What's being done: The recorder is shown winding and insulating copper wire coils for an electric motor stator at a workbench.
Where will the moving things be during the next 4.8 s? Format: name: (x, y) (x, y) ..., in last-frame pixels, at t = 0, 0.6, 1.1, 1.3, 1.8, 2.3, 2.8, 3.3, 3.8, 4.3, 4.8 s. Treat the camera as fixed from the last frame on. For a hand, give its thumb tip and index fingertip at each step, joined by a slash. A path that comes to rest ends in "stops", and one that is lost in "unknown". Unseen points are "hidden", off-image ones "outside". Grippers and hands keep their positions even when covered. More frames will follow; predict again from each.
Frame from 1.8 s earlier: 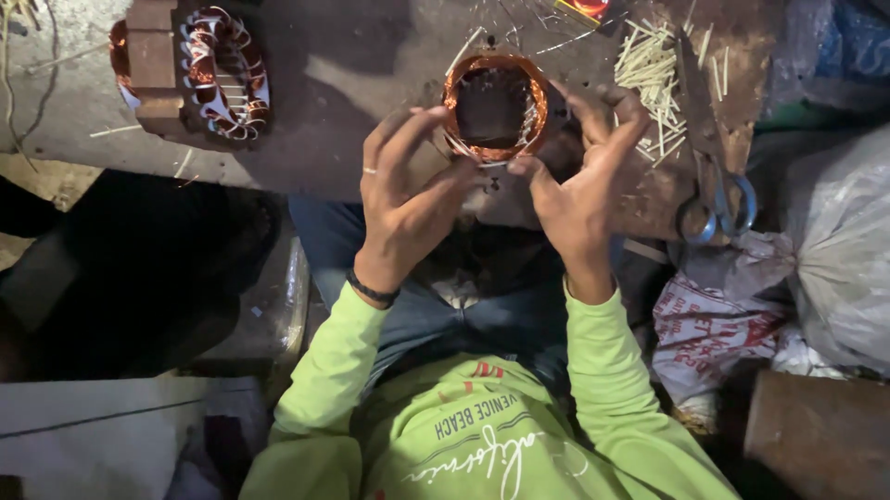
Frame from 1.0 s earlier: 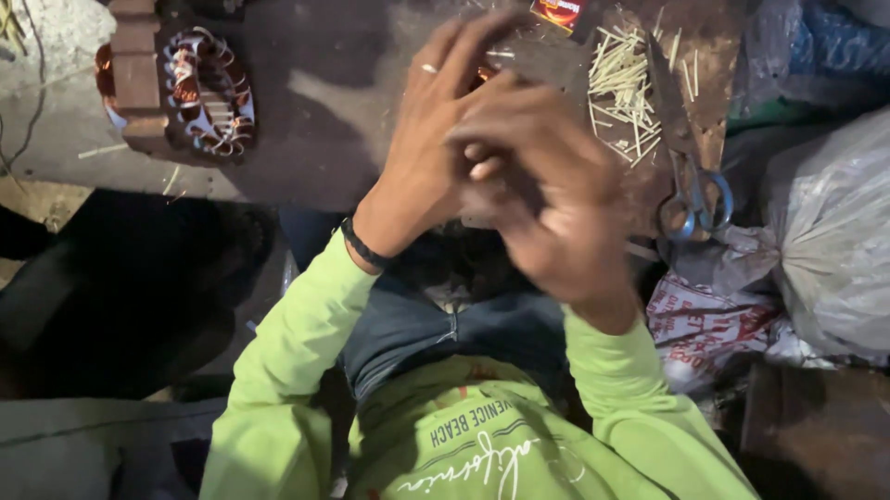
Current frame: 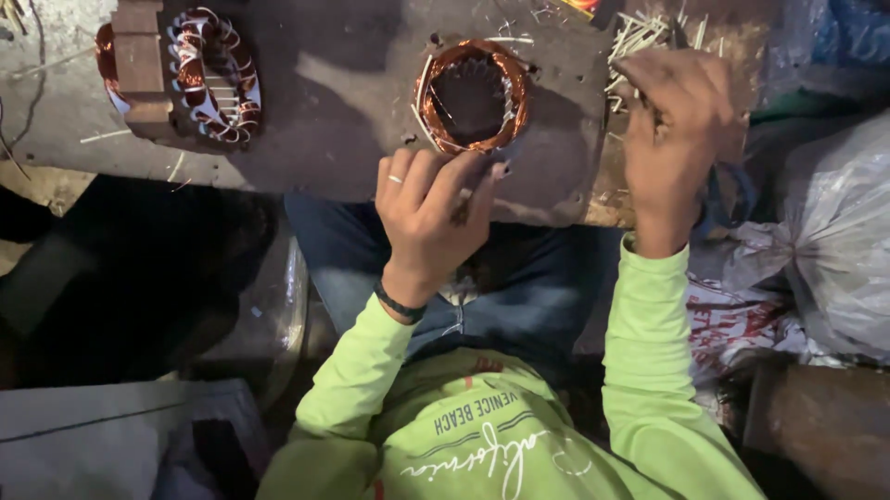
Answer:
short cream insulation sleeve: hidden (621, 172) (655, 213) (664, 222) (671, 221) (631, 206) (577, 205) (489, 179) (465, 182) (465, 182) (468, 191)
left hand: (496, 169)/(481, 154) (493, 163)/(489, 145) (554, 210)/(559, 194) (567, 221)/(579, 202) (565, 227)/(574, 208) (575, 219)/(567, 171) (571, 236)/(559, 172) (519, 304)/(513, 298) (502, 170)/(380, 123) (484, 202)/(366, 157) (514, 225)/(525, 203)
right hand: (627, 88)/(625, 59) (611, 163)/(598, 152) (646, 195)/(661, 194) (656, 204)/(675, 213) (654, 211)/(674, 211) (619, 193)/(636, 202) (585, 201)/(586, 208) (508, 180)/(518, 163) (543, 125)/(560, 110) (525, 139)/(536, 118) (747, 249)/(756, 233)

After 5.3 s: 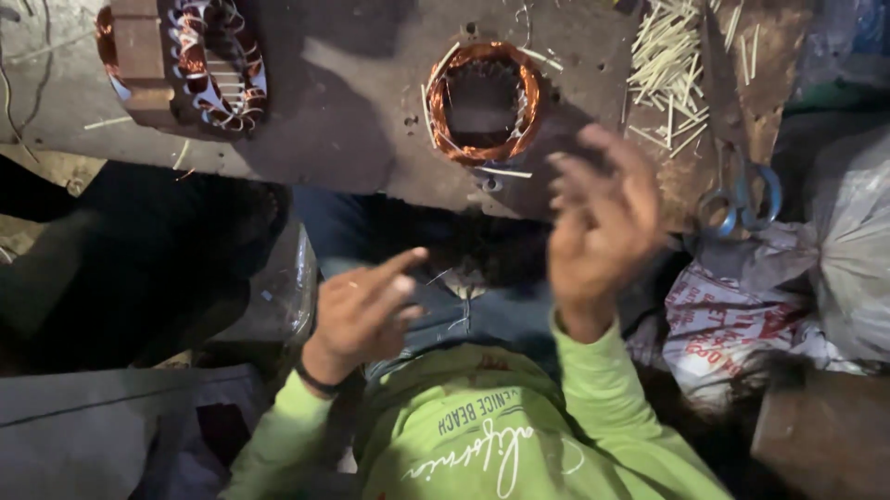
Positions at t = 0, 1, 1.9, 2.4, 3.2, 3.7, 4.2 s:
round stator with copper windings: (484, 103) (481, 77) (473, 88) (473, 88) (487, 87) (480, 96) (479, 96)
left hand: (424, 297)/(432, 277) (526, 160)/(543, 141) (488, 189)/(492, 156) (506, 226)/(530, 185) (525, 168)/(534, 136) (530, 180)/(555, 140) (528, 171)/(545, 148)
right hand: (567, 172)/(557, 148) (621, 165)/(614, 162) (565, 169)/(568, 164) (572, 164)/(574, 163) (568, 155)/(573, 149) (547, 171)/(561, 157) (556, 176)/(560, 166)

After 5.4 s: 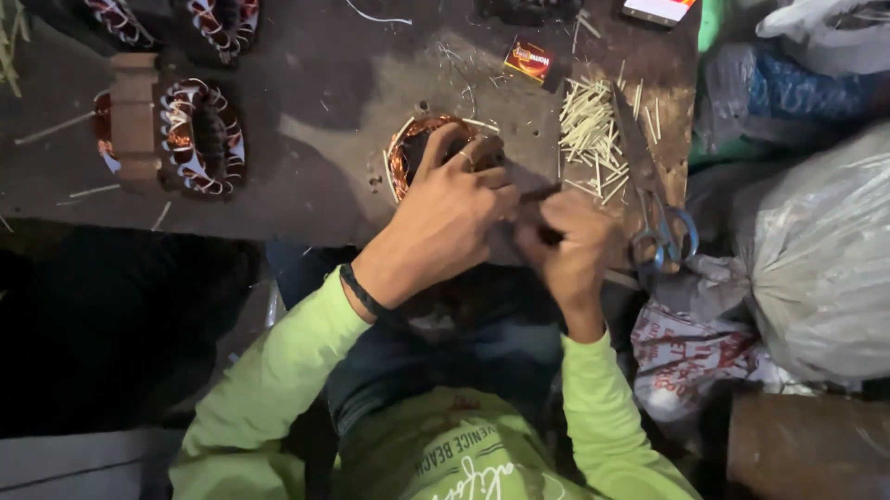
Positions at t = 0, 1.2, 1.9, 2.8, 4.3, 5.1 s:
left hand: (487, 227)/(502, 211) (469, 220)/(494, 205) (468, 242)/(495, 210) (448, 164)/(447, 110) (424, 294)/(415, 264) (425, 271)/(405, 243)
right hand: (518, 231)/(523, 224) (524, 220)/(534, 209) (520, 218)/(527, 206) (579, 156)/(595, 138) (494, 211)/(495, 215) (657, 237)/(685, 220)

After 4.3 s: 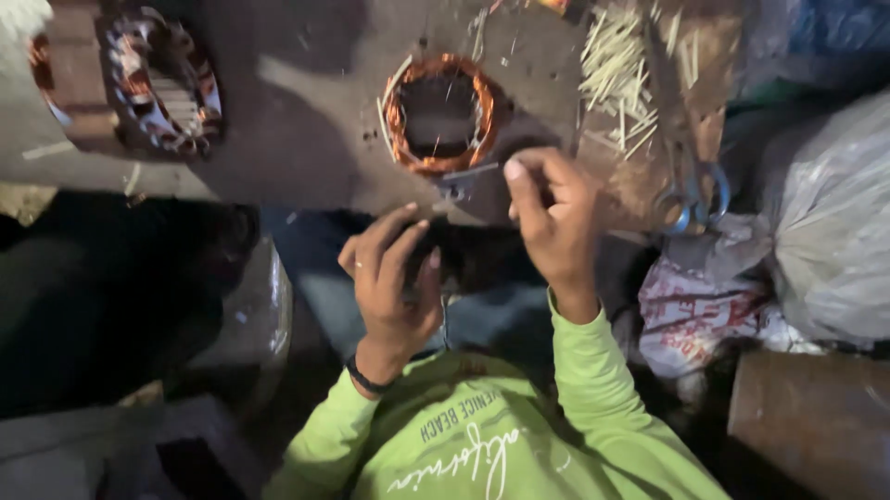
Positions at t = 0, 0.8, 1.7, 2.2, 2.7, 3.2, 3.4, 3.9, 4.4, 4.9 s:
round stator with copper windings: (438, 114) (438, 114) (438, 114) (438, 114) (438, 114) (438, 114) (438, 114) (438, 114) (464, 103) (460, 114)
blue-handled scissors: (680, 146) (697, 142) (521, 264) (516, 269) (517, 269) (705, 183) (705, 148) (687, 141) stops
short cream insulation sleeve: (470, 171) (470, 171) (470, 171) (470, 171) (470, 171) (470, 171) (470, 171) (470, 171) (453, 171) (459, 193)
left hand: (432, 255)/(422, 223) (434, 230)/(412, 199) (553, 233)/(550, 203) (550, 225)/(548, 217) (549, 222)/(548, 216) (460, 273)/(453, 253) (453, 251)/(412, 209) (471, 243)/(411, 178) (449, 191)/(467, 166) (453, 192)/(450, 168)
right hand: (513, 164)/(513, 168) (690, 197)/(725, 178) (495, 323)/(502, 305) (489, 329)/(498, 315) (482, 332)/(501, 318) (677, 225)/(688, 221) (692, 187)/(712, 176) (547, 138)/(542, 83) (487, 194)/(497, 179) (482, 191)/(484, 167)

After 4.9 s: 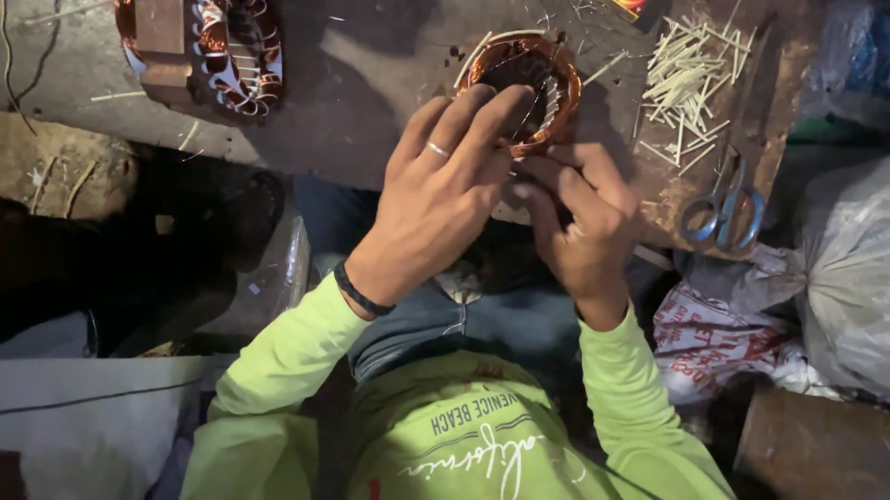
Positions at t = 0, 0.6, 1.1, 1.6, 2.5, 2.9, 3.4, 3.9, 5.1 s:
short cream insulation sleeve: (515, 175) (524, 159) (517, 153) (510, 146) stops
short cream insulation sleeve: hidden hidden hidden hidden (709, 213) (723, 255) (721, 262) (713, 250) (509, 180)
left hand: (494, 177)/(493, 153) (520, 181)/(527, 142) (474, 161)/(490, 136) (485, 175)/(506, 142) (591, 216)/(606, 202) (590, 251)/(627, 225) (589, 248)/(623, 229) (597, 245)/(623, 231) (539, 305)/(551, 290)
right hand: (523, 180)/(529, 154) (555, 165)/(574, 149) (534, 145)/(546, 138) (607, 132)/(633, 110) (695, 193)/(692, 198) (724, 234)/(738, 233) (714, 251)/(730, 246) (708, 238)/(725, 229) (522, 197)/(510, 177)

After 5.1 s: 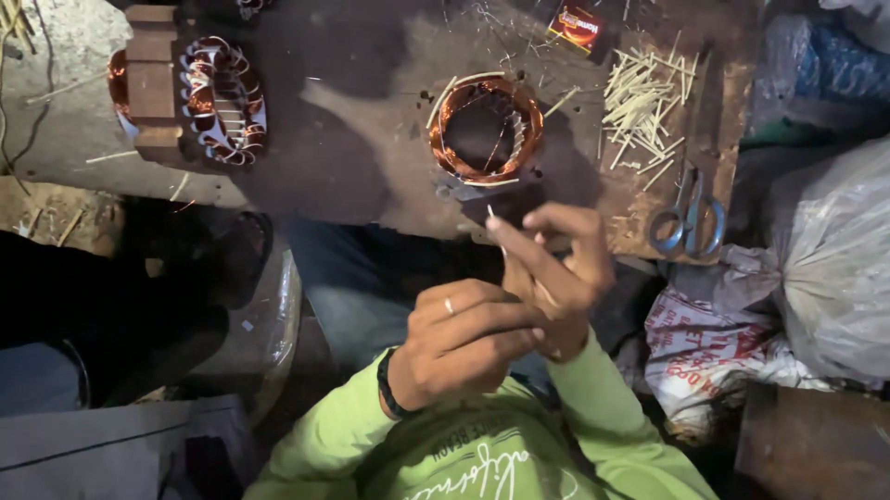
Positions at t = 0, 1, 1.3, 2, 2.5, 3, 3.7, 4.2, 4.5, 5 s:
short cream insulation sleeve: (492, 218) (484, 204) (481, 46) stops
left hand: (525, 338)/(535, 325) (487, 219)/(503, 215) (443, 190)/(405, 166) (526, 75)/(520, 109) (212, 206)/(214, 164) (408, 186)/(341, 108) (494, 200)/(375, 82) (515, 188)/(498, 149) (502, 178)/(496, 161) (480, 176)/(481, 160)
right hand: (504, 235)/(491, 218) (509, 248)/(510, 239) (566, 205)/(572, 180) (545, 203)/(557, 172) (539, 199)/(561, 158) (527, 245)/(529, 223) (630, 152)/(659, 123) (638, 155)/(657, 122) (653, 155)/(666, 124) (624, 172)/(626, 164)

